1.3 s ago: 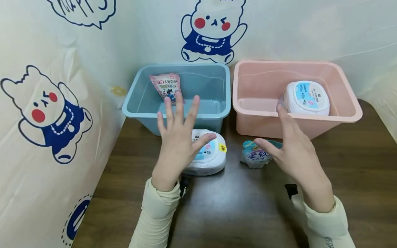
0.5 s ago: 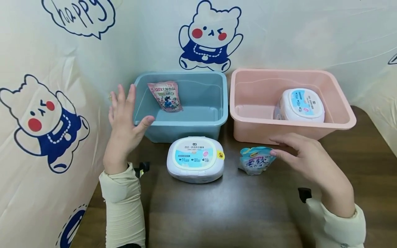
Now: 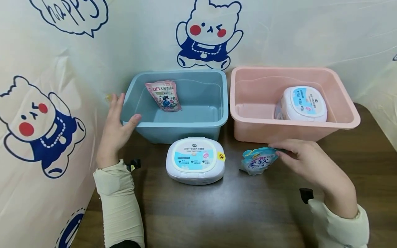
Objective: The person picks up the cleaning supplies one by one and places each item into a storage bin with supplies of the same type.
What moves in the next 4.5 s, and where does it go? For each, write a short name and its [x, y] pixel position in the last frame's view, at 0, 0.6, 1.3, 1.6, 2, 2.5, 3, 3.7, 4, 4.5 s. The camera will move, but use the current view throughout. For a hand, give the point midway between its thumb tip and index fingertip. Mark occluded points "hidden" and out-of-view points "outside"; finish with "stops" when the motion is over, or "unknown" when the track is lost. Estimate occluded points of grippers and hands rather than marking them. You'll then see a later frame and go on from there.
blue laundry detergent pouch: [258, 161] [258, 161] [257, 166] [258, 167] [257, 167] [259, 165] [261, 158] [252, 145] [243, 132] [230, 104]
right hand: [267, 151] [265, 152] [263, 152] [263, 153] [263, 154] [266, 152] [271, 144] [264, 123] [257, 107] [247, 76]

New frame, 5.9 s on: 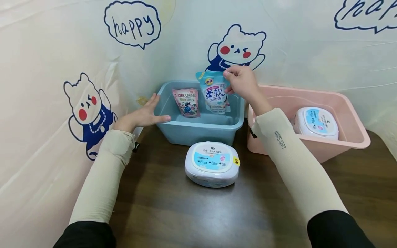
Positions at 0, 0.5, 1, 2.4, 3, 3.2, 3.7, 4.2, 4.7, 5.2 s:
blue laundry detergent pouch: [215, 92] [212, 99] [214, 104] stops
right hand: [218, 73] [213, 82] [217, 91] [215, 96] [211, 92] [211, 90] [216, 94] [224, 101] [234, 107] [248, 112]

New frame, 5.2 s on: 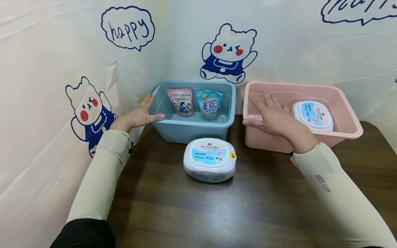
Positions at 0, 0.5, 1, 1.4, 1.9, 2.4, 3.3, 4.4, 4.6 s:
right hand: [241, 108] [254, 110] [275, 112] [293, 112] [321, 114] [335, 115] stops

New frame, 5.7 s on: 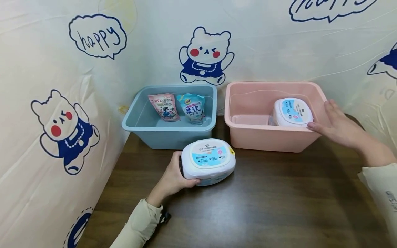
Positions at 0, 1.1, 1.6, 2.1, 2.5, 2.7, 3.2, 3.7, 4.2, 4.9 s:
white plastic tub with blue label: [208, 161] [227, 139] [235, 111] [243, 94] [252, 87] [256, 89] [255, 102] [255, 112] [252, 113] [250, 112]
left hand: [188, 167] [202, 147] [212, 119] [228, 104] [240, 94] [244, 93] [249, 103] [249, 109] [247, 116] [245, 119]

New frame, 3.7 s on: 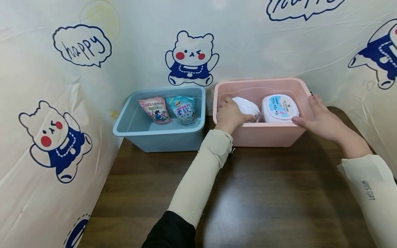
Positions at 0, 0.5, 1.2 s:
left hand: [236, 108] [234, 115] [233, 118]

